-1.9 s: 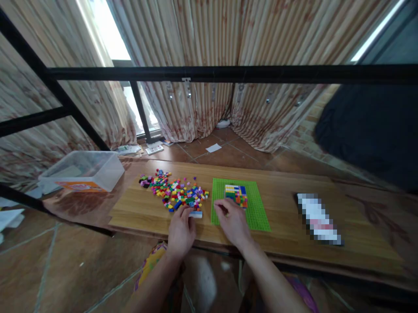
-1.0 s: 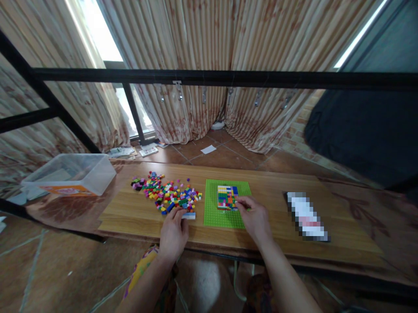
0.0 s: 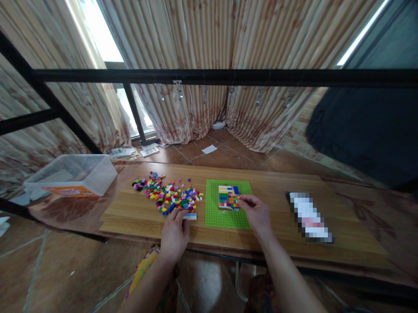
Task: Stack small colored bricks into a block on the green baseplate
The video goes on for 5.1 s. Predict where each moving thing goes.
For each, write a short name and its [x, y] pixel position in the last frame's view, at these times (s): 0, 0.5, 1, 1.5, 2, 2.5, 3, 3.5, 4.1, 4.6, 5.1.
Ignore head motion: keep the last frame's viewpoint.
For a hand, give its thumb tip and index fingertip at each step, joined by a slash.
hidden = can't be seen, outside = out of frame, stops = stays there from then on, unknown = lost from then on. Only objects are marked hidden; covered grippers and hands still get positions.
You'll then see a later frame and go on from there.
small pale yellow brick: hidden hidden hidden hidden hidden hidden hidden hidden [206, 205] [242, 204] [238, 203]
left hand: [185, 219]/[189, 212] [185, 220]/[190, 212] [200, 226]/[203, 213] [229, 207]/[223, 190] [225, 208]/[226, 192] [227, 214]/[224, 190] [188, 228]/[187, 210] [184, 220]/[178, 205] [186, 222]/[184, 207] [187, 220]/[186, 208] [188, 221]/[188, 209]
right hand: [237, 200]/[239, 198] [235, 199]/[237, 197] [233, 198]/[234, 197] [233, 198]/[235, 198] [234, 199]/[236, 198] [247, 190]/[245, 195] [197, 213]/[190, 213] [198, 209]/[193, 207] [206, 206]/[204, 207] [245, 206]/[241, 204] [240, 205]/[237, 202]

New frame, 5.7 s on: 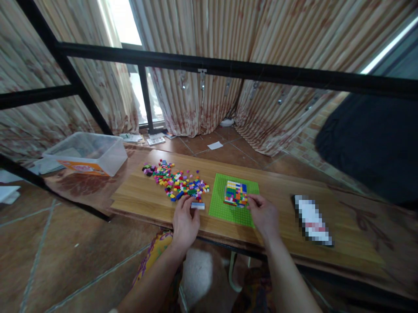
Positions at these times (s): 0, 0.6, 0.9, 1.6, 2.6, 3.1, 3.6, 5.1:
long white brick: [198, 208] [198, 208] [198, 208] [198, 208] [205, 208] [205, 209] [201, 210] [217, 195]
long light blue brick: [199, 205] [199, 205] [199, 205] [199, 205] [209, 215] [208, 218] [218, 207] [236, 198]
left hand: [195, 209]/[196, 199] [195, 209]/[196, 199] [195, 210]/[198, 199] [194, 211]/[199, 205] [208, 216]/[210, 207] [210, 216]/[209, 205] [206, 211]/[202, 203] [230, 196]/[225, 194]
right hand: [249, 197]/[245, 197] [248, 197]/[245, 197] [246, 195]/[243, 196] [250, 193]/[248, 192] [205, 206]/[205, 205] [206, 209]/[204, 212] [218, 200]/[215, 204] [241, 199]/[236, 200]

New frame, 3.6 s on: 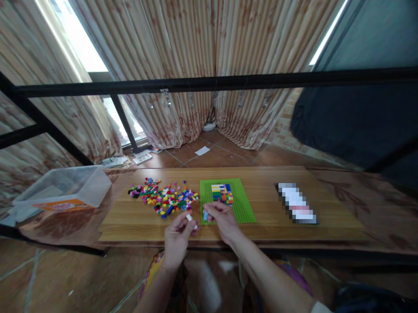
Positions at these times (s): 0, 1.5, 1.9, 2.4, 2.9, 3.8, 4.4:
long white brick: [191, 221] [206, 202] [206, 201] [207, 201] [199, 200] [180, 214] [177, 215]
long light blue brick: [206, 215] [223, 201] stops
left hand: [196, 221]/[192, 213] [218, 200]/[213, 199] [219, 199]/[212, 198] [220, 199]/[212, 198] [208, 200]/[203, 196] [176, 217]/[182, 201] [162, 222]/[161, 212]
right hand: [203, 207]/[203, 212] [228, 200]/[224, 203] [234, 198]/[232, 196] [229, 196]/[230, 197] [235, 191]/[233, 198] [236, 194]/[236, 196] [235, 195]/[236, 197]

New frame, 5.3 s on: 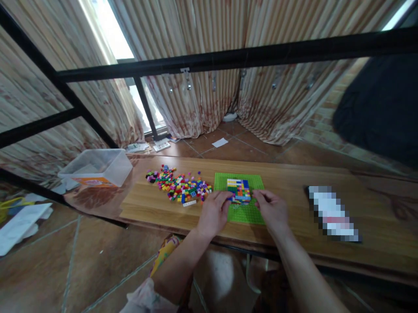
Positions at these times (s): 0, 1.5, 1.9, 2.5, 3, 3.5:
left hand: [229, 201]/[235, 197] [199, 199]/[201, 191] [197, 202]/[202, 201] [205, 202]/[207, 202] [226, 198]/[229, 198] [228, 197]/[232, 197]

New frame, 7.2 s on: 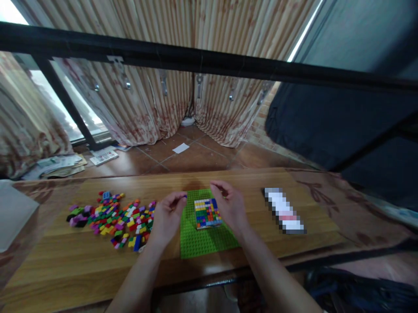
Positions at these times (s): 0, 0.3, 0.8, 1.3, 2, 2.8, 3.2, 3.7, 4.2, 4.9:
small purple brick: [185, 196] [190, 199] [194, 201] stops
left hand: [185, 198]/[188, 196] [191, 202]/[192, 195] [194, 203]/[196, 194] [186, 207]/[190, 196] [189, 208]/[195, 197] [151, 208]/[161, 201] [158, 209]/[164, 208] [165, 197]/[171, 196] [192, 202]/[193, 193] [191, 203]/[194, 197]
right hand: [212, 187]/[208, 186] [207, 198]/[202, 195] [197, 200]/[193, 200] [199, 200]/[197, 202] [195, 203]/[192, 205] [198, 202]/[197, 199] [199, 202]/[198, 202] [205, 194]/[202, 194] [195, 200]/[191, 198] [199, 200]/[197, 202]

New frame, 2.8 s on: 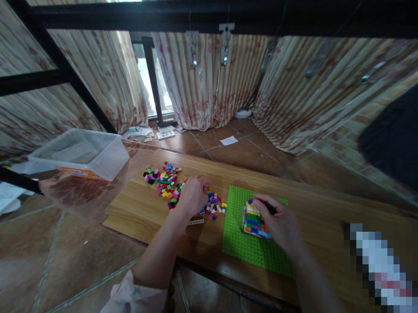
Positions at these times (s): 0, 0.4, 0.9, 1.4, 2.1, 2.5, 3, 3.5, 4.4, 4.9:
left hand: [203, 188]/[211, 185] [208, 191]/[212, 193] [221, 183]/[226, 184] [251, 199]/[253, 190] [245, 200]/[249, 194] [248, 201]/[251, 197] [246, 203]/[250, 197] [246, 203]/[250, 197] [248, 202]/[259, 204] [248, 204]/[258, 204]
right hand: [254, 202]/[251, 198] [256, 202]/[251, 201] [267, 197]/[260, 195] [257, 199]/[251, 195] [257, 200]/[252, 201] [253, 201]/[248, 200] [252, 203]/[246, 201] [261, 197]/[251, 198] [254, 202]/[250, 204] [255, 203]/[250, 204]

